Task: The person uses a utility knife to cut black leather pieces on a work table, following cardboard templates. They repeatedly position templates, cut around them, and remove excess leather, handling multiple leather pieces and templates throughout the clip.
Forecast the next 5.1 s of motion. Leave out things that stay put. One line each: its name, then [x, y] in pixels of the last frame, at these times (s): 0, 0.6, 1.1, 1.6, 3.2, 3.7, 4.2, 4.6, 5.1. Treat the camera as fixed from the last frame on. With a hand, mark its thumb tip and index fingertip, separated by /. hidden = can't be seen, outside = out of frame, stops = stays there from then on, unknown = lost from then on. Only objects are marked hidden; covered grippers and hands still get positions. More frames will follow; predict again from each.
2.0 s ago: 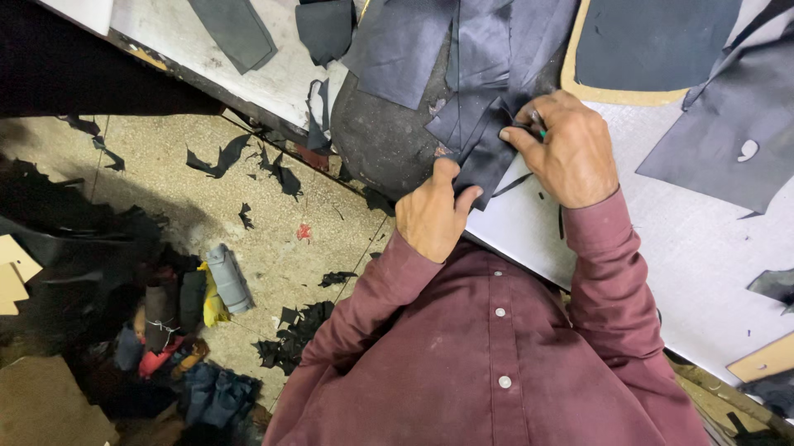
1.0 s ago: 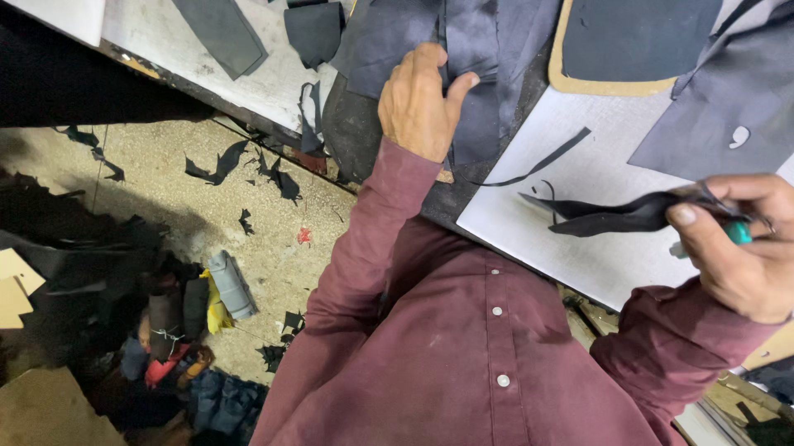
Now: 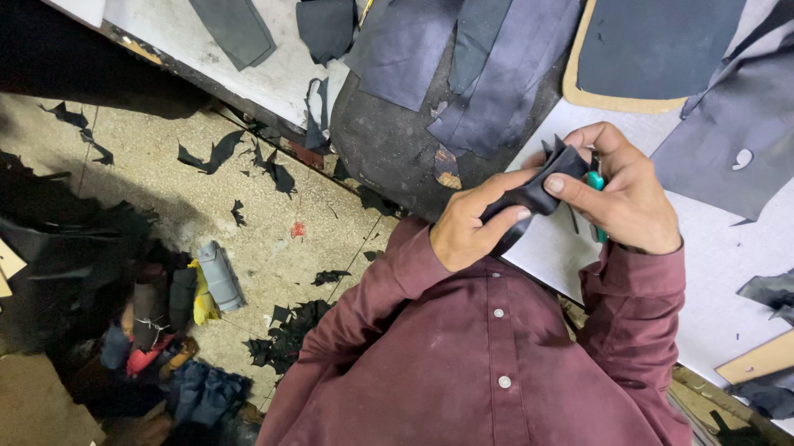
teal utility knife: [595, 192] [581, 15] [572, 67] [563, 118] [599, 95] [594, 101] [565, 126] [701, 231] [757, 264]
bunch of black leather strips: [536, 192] [521, 73] [512, 127] [471, 142] [459, 160] stops
long dark leather panel: hidden [496, 21] [496, 21] [496, 21] outside outside outside stops
tapered cardboard template with writing: hidden hidden [562, 11] [562, 11] [539, 38] outside outside outside outside
rounded dark leather panel: [655, 43] [655, 43] [655, 43] [655, 43] outside outside outside [681, 1] outside
rounded cardboard template: [614, 102] [614, 102] [614, 102] [614, 102] outside outside outside [633, 84] outside
ragged black leather sheet with hole: [732, 139] [732, 139] [732, 139] [732, 139] [732, 139] [732, 139] [732, 139] [732, 139] [705, 110]
left hand: [526, 212]/[536, 168] [496, 118]/[468, 74] [504, 166]/[477, 97] [451, 187]/[428, 162] outside unknown
right hand: [548, 176]/[559, 149] [539, 34]/outside [551, 149]/[571, 122] [529, 111]/[558, 75] [558, 101]/[632, 53] [555, 105]/[628, 57] [546, 120]/[604, 77] [680, 204]/[724, 212] [682, 177]/[699, 183]

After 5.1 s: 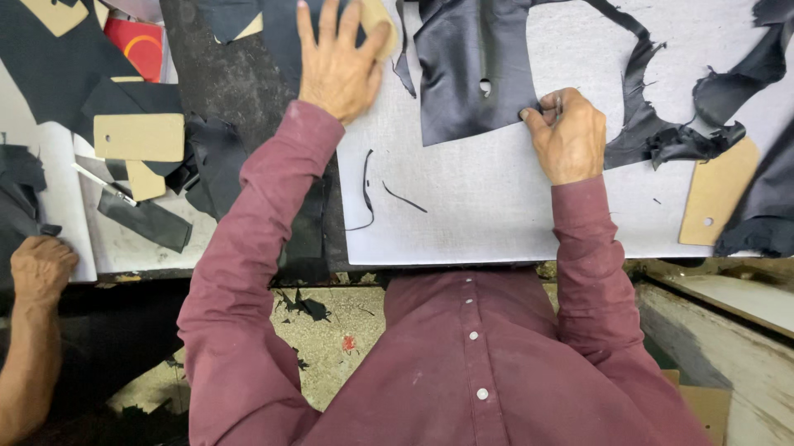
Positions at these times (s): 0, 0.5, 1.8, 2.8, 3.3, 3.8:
teal utility knife: [638, 132] [718, 123] [588, 217] [613, 190] [608, 217] [602, 224]
rounded dark leather panel: [304, 31] [292, 54] stops
rounded cardboard template: [377, 25] [348, 27] stops
ragged black leather sheet with hole: [475, 68] [599, 119] [545, 141] [550, 119] [548, 133] [557, 131]
left hand: [380, 55]/[385, 16] [452, 102]/[439, 77] [385, 217]/[366, 213] [405, 231]/[381, 201] [564, 232]/[541, 157] [567, 221]/[523, 151]
right hand: [530, 113]/[549, 107] [693, 125]/[706, 108] [561, 203]/[573, 204] [584, 176]/[593, 171] [581, 199]/[587, 192] [579, 206]/[590, 198]

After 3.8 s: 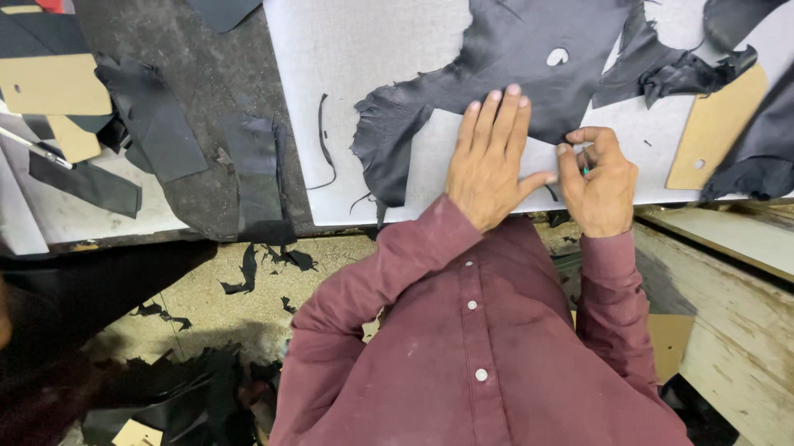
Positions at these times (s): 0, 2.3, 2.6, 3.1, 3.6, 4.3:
teal utility knife: [586, 168] [756, 262] [615, 74] [582, 137] [587, 136] [540, 220]
left hand: [550, 167]/[504, 88] [468, 89]/[439, 12] [445, 51]/[440, 12] [444, 48]/[445, 22] [440, 43]/[443, 13] [620, 438]/[660, 426]
right hand: [563, 149]/[575, 139] [759, 193]/[766, 179] [599, 67]/[618, 42] [575, 124]/[584, 81] [582, 126]/[602, 85] [531, 213]/[517, 207]

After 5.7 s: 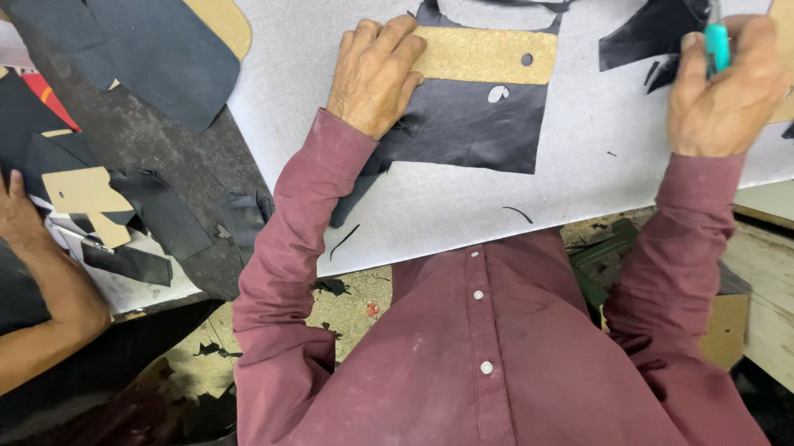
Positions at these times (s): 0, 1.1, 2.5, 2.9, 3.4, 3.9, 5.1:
teal utility knife: [716, 40] [693, 137] [668, 62] [514, 115] [539, 59] hidden hidden
crumpled black leather scrap: [658, 37] [675, 46] stops
narrow cardboard template with hole: [481, 56] [428, 87] [525, 97] [518, 82] [526, 83] [522, 95] [594, 125]
left hand: [421, 75]/[422, 40] [418, 155]/[379, 124] [523, 160]/[493, 144] [621, 151]/[542, 131] [635, 152]/[541, 142] [634, 158]/[536, 135] [556, 192]/[552, 161]
right hand: [687, 62]/[706, 48] [670, 144]/[686, 124] [663, 71]/[660, 57] [534, 118]/[501, 121] [521, 143]/[491, 151] outside unknown

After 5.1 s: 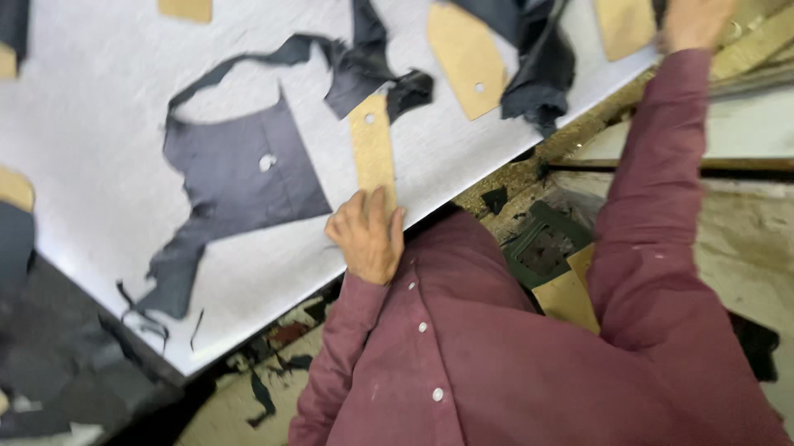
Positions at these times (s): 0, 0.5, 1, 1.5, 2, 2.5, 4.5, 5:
teal utility knife: hidden hidden [565, 216] [330, 206] [344, 201] [305, 122] [274, 190] [327, 217]
rectangular cardboard template marked BX1/S: hidden hidden [512, 138] [246, 170] [244, 168] [272, 160] hidden hidden
left hand: [401, 211]/[381, 188] [414, 211]/[383, 187] [299, 244]/[248, 214] [286, 215]/[262, 193] [276, 226]/[249, 203] [297, 198]/[281, 118] unknown

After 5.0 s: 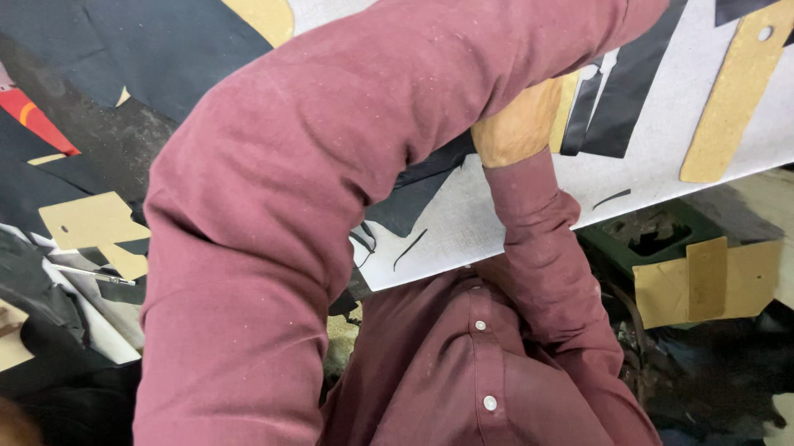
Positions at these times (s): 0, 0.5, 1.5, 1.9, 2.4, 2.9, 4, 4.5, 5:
teal utility knife: [563, 152] [612, 199] outside [530, 76] [557, 97] [546, 107] outside outside [694, 92]
ragged black leather sheet with hole: [614, 93] [614, 93] [599, 61] hidden hidden hidden hidden hidden hidden
rectangular cardboard template marked BX1/S: hidden [530, 86] [466, 183] stops
rectangular black leather piece: hidden hidden [540, 27] [367, 60] outside hidden hidden hidden hidden
short black leather strip: hidden hidden [620, 91] [652, 44] [652, 44] [652, 44] [627, 66] [646, 50] [510, 196]
right hand: [484, 57]/[500, 19] [586, 197]/[616, 175] outside [498, 89]/[494, 70] [523, 103]/[522, 101] [516, 113]/[515, 96] outside [793, 17]/outside [668, 95]/[679, 79]

